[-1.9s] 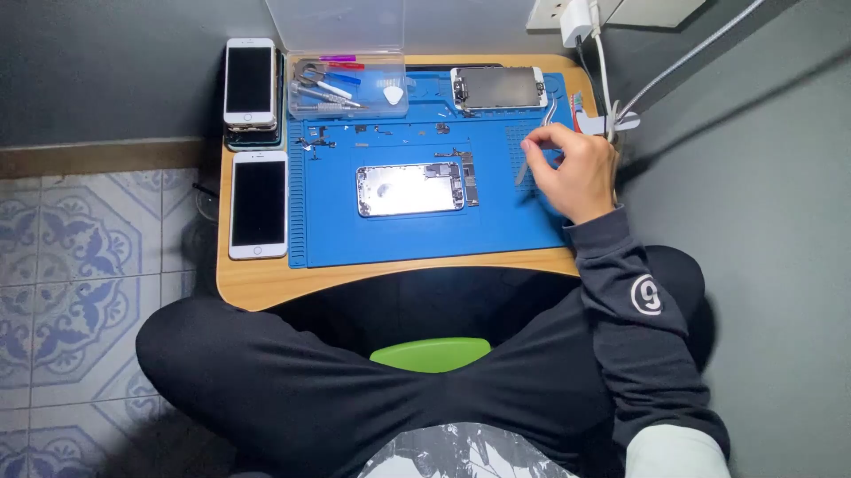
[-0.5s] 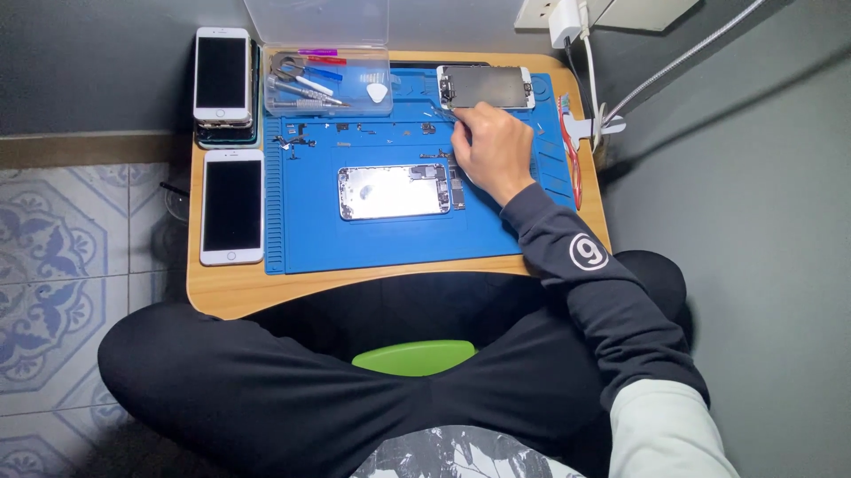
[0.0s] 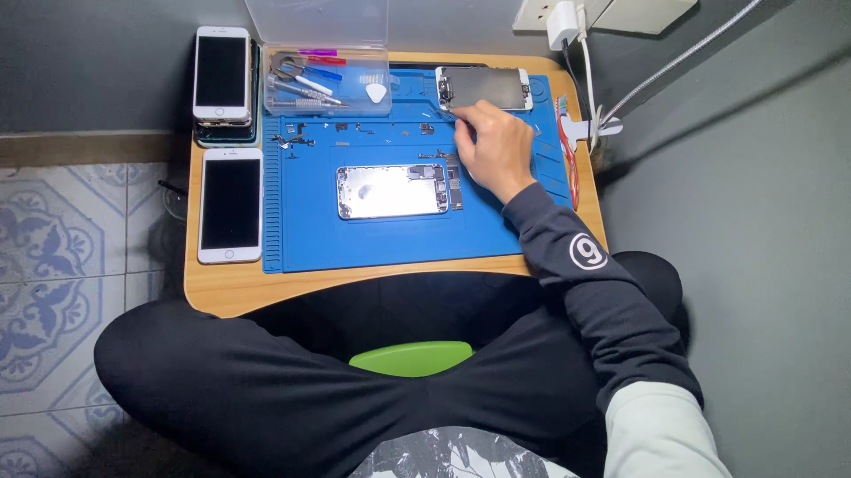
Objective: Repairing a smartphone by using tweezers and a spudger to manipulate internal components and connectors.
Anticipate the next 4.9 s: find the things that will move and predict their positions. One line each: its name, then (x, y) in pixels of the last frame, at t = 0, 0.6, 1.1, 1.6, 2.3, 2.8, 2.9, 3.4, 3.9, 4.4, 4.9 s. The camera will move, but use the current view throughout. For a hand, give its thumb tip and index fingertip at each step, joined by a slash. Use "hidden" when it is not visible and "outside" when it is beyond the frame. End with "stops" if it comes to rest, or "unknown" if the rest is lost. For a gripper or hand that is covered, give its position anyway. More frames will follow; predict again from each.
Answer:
curved metal tweezers: (460, 118) (479, 156) (477, 179) (454, 192) (454, 174) (441, 188) (441, 189) (439, 189) (439, 187) (431, 194) (427, 204)
right hand: (463, 121)/(455, 116) (494, 157)/(481, 149) (483, 185)/(472, 174) (462, 192)/(453, 186) (460, 181)/(456, 171) (446, 192)/(443, 185) (445, 192)/(442, 186) (447, 191)/(441, 187) (450, 188)/(444, 183) (441, 197)/(431, 195) (437, 202)/(428, 203)

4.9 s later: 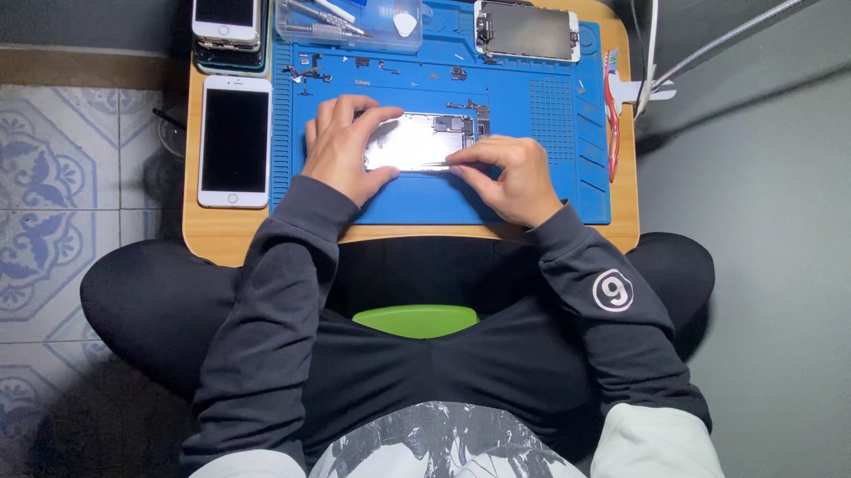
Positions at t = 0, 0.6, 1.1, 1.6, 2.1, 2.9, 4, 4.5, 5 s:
curved metal tweezers: (449, 165) (448, 166) (449, 161) (451, 153) (442, 156) (441, 157) (452, 150) (480, 168) (557, 89)
left hand: (389, 170)/(395, 120) (388, 163)/(398, 136) (390, 162)/(400, 138) (386, 153)/(396, 140) (389, 147)/(386, 154) (392, 150)/(391, 152) stops
right hand: (460, 164)/(450, 164) (459, 171)/(450, 160) (460, 171)/(449, 160) (462, 162)/(455, 149) (450, 165)/(443, 153) (450, 166)/(442, 155) (468, 167)/(448, 163) (468, 166)/(459, 163) (519, 90)/(517, 86)

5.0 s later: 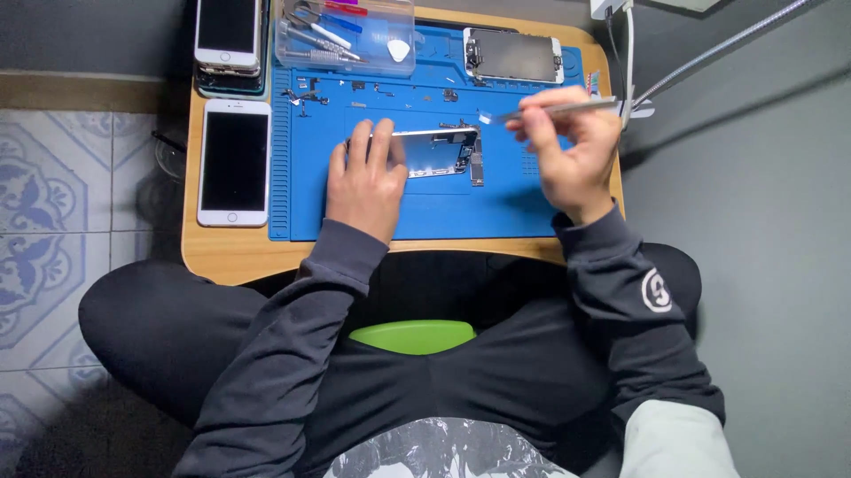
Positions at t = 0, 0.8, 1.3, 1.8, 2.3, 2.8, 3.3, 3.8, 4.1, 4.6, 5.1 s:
curved metal tweezers: (556, 110) (473, 54) (472, 55) (482, 52) (558, 153) (517, 191) (517, 189) (491, 193) (496, 192) (518, 190) (511, 191)
left hand: (396, 169)/(394, 166) (395, 173)/(395, 168) (395, 174)/(395, 169) (396, 172)/(395, 169) (405, 172)/(409, 171) (407, 171)/(411, 172) (398, 171)/(404, 169) stops
right hand: (520, 111)/(517, 108) (457, 59)/(453, 58) (455, 60)/(452, 59) (464, 56)/(459, 54) (525, 150)/(519, 148) (501, 189)/(494, 187) (493, 191)/(491, 181) (474, 193)/(473, 186) (478, 191)/(476, 183) (497, 189)/(497, 186) (492, 191)/(491, 186)

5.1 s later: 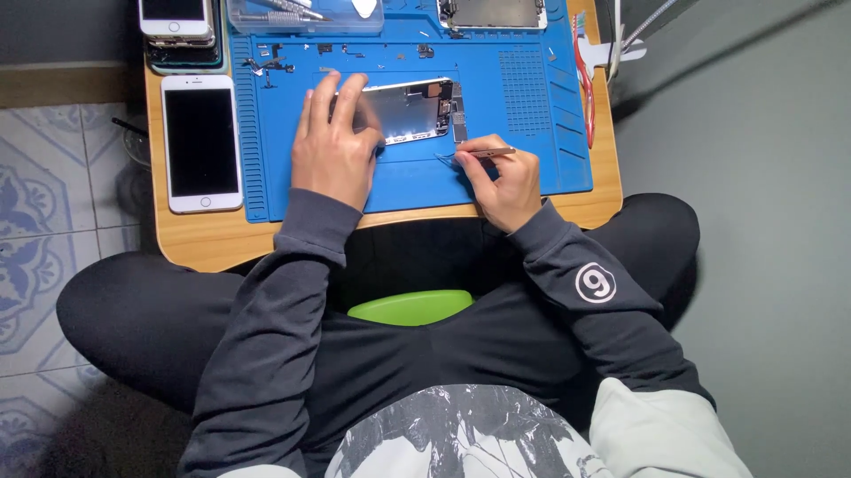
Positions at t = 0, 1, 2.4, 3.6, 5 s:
curved metal tweezers: (480, 154) (480, 153) (428, 149) stops
right hand: (460, 155)/(459, 150) (460, 154)/(459, 149) (410, 151)/(411, 147) stops

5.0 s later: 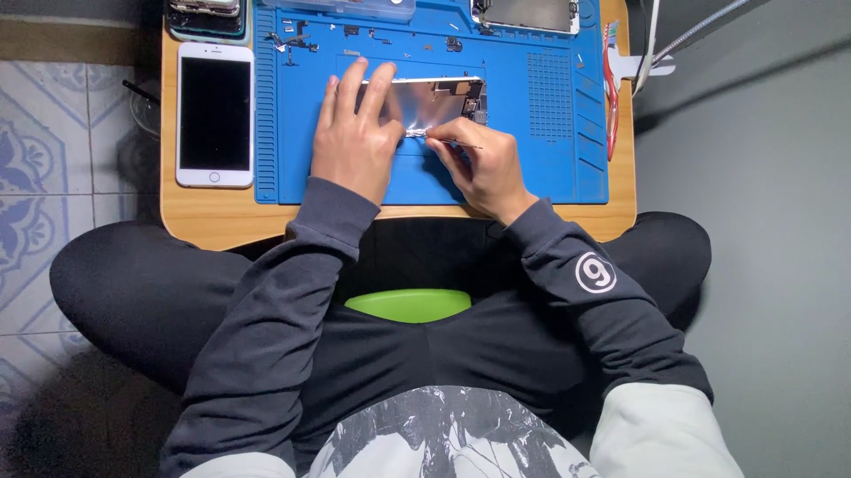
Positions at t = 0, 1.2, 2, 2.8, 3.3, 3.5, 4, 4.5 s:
curved metal tweezers: (449, 142) (579, 60) (565, 67) (565, 84) stops
opened silver phone housing: (416, 108) (416, 107) (417, 107) (397, 111) (412, 108) (408, 107) (417, 105) (418, 104)
small blue screwdriver: hidden outside outside outside outside (443, 84) (435, 125) (441, 94)
left hand: (389, 129)/(390, 134) (388, 132)/(390, 136) (389, 130)/(392, 136) (390, 131)/(390, 136) (391, 132)/(388, 134) (394, 121)/(390, 115) (401, 120)/(396, 115) (401, 125)/(392, 125)
right hand: (430, 144)/(430, 139) (578, 68)/(580, 57) (565, 82)/(566, 57) outside outside (443, 63)/(456, 49) (434, 137)/(436, 105) (427, 114)/(461, 74)

